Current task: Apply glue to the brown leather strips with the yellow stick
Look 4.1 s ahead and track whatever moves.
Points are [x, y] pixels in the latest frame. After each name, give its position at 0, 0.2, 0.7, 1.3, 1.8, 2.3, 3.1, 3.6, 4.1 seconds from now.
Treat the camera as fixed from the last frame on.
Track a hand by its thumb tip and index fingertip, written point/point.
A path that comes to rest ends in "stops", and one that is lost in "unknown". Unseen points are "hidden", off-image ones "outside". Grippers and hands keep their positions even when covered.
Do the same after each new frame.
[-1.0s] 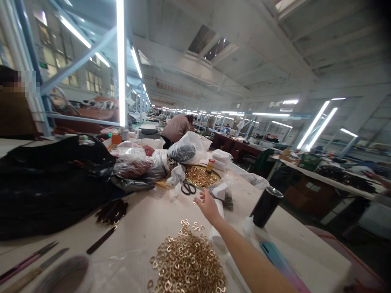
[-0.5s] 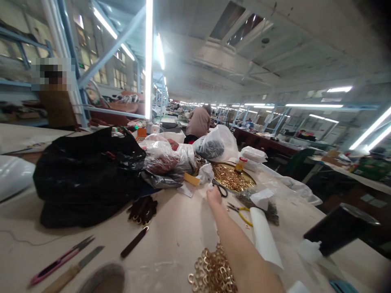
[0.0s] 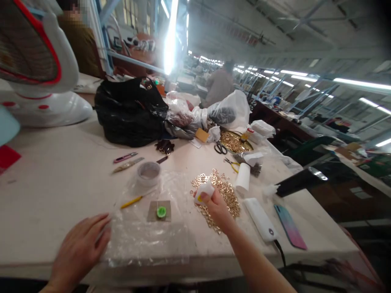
small white glue bottle with yellow label: [203, 193] [196, 227] [191, 237] [180, 217] [173, 213] [173, 212] stops
left hand: [109, 235]/[110, 224] [113, 227]/[116, 218] [120, 217]/[123, 208] [123, 220]/[126, 212] stops
right hand: [201, 192]/[201, 191] [197, 221]/[193, 214] [197, 217]/[190, 200] [180, 219]/[178, 215] [178, 214]/[174, 210] [175, 213]/[174, 211] [178, 213]/[175, 211] stops

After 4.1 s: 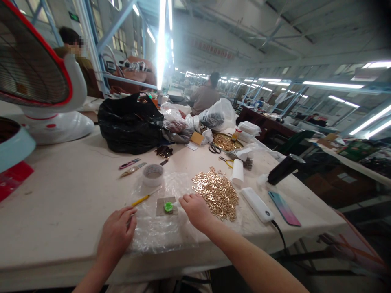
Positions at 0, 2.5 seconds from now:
right hand: [185, 206]/[181, 203] [217, 169]/[218, 165]

